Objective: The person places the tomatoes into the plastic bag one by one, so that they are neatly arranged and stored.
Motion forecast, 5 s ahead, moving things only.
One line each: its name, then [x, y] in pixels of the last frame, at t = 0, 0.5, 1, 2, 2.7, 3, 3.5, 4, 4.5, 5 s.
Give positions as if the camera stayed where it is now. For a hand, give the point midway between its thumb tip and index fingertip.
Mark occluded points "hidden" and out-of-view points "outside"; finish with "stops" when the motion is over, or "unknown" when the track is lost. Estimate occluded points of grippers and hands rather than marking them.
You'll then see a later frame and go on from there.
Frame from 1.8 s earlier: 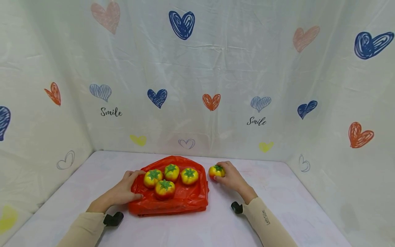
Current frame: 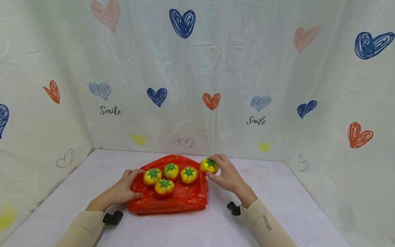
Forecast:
yellow-red tomato with green top: [209, 167] [203, 170] [195, 176] [185, 184] [184, 188] stops
right hand: [205, 168] [199, 172] [190, 178] [180, 186] [180, 189] [180, 190] [180, 191] [180, 191] [180, 190] [181, 187]

